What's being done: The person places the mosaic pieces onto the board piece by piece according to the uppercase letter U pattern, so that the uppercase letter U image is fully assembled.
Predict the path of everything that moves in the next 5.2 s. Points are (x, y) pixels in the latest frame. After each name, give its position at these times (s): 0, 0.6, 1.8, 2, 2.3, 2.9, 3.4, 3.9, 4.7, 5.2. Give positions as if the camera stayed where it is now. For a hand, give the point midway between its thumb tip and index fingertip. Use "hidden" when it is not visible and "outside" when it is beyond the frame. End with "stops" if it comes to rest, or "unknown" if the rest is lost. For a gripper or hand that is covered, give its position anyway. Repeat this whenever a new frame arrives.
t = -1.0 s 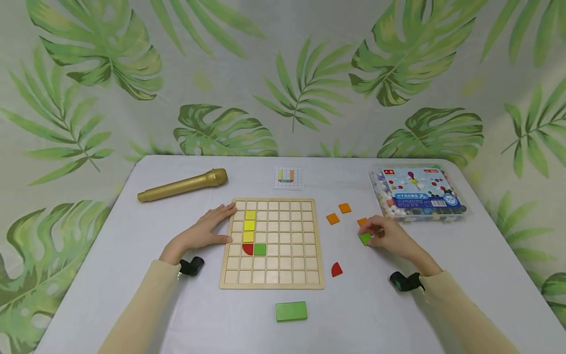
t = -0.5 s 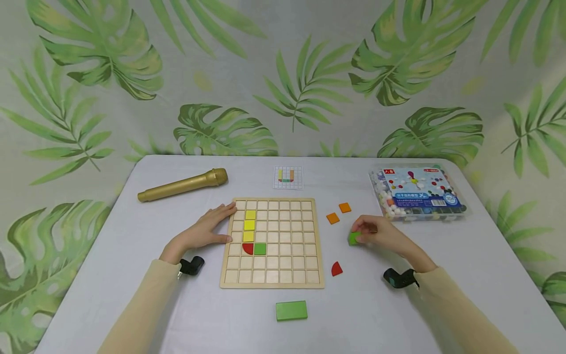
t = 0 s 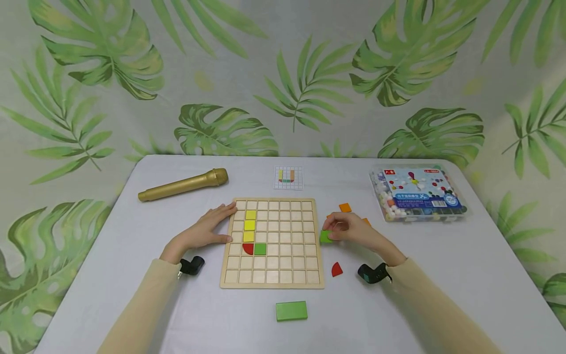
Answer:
green square tile: (325, 237) (285, 243) (273, 250) stops
red quarter-circle tile: (337, 269) (337, 269) (337, 269) (337, 269) (337, 269) (337, 269) (337, 269) (336, 269) (324, 257) (295, 252)
right hand: (328, 232) (288, 238) (278, 243) (284, 241) (302, 239) (332, 246) (337, 258) (338, 266) (325, 252) (300, 244)

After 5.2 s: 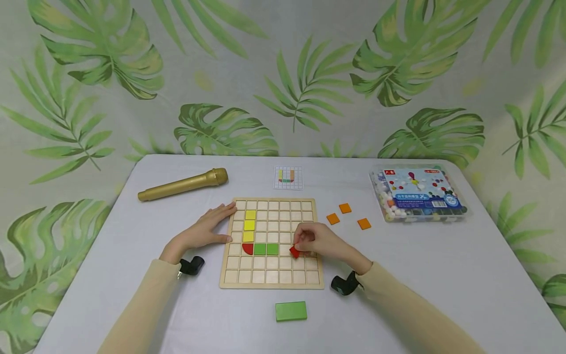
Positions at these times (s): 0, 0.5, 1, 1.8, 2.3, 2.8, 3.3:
red quarter-circle tile: (294, 252) (285, 249) stops
right hand: (299, 244) (290, 243) (289, 244) (325, 215) (339, 208) (336, 213) (337, 217)

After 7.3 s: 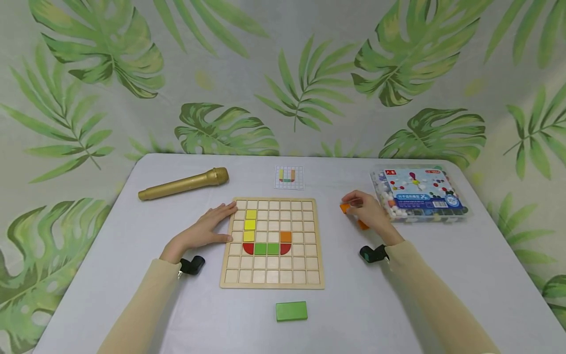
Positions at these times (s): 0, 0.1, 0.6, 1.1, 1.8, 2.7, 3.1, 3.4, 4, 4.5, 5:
orange square tile: (345, 207) (345, 207) (347, 209) (324, 216) (285, 223) stops
orange square tile: (363, 225) (363, 225) (363, 225) (363, 225) (363, 225) (363, 225) (363, 225) (363, 225) (365, 226) (354, 224) (316, 217)
right hand: (347, 205) (347, 206) (347, 207) (327, 211) (290, 219) (316, 210) (349, 209) (363, 214) (365, 225) (354, 220) (319, 214)

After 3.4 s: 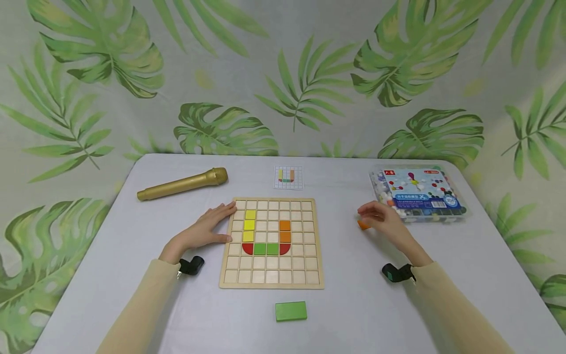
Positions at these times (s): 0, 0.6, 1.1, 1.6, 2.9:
orange square tile: (363, 224) (364, 226) (353, 224) (316, 217) (284, 215)
right hand: (362, 214) (364, 225) (353, 220) (319, 214) (288, 211)

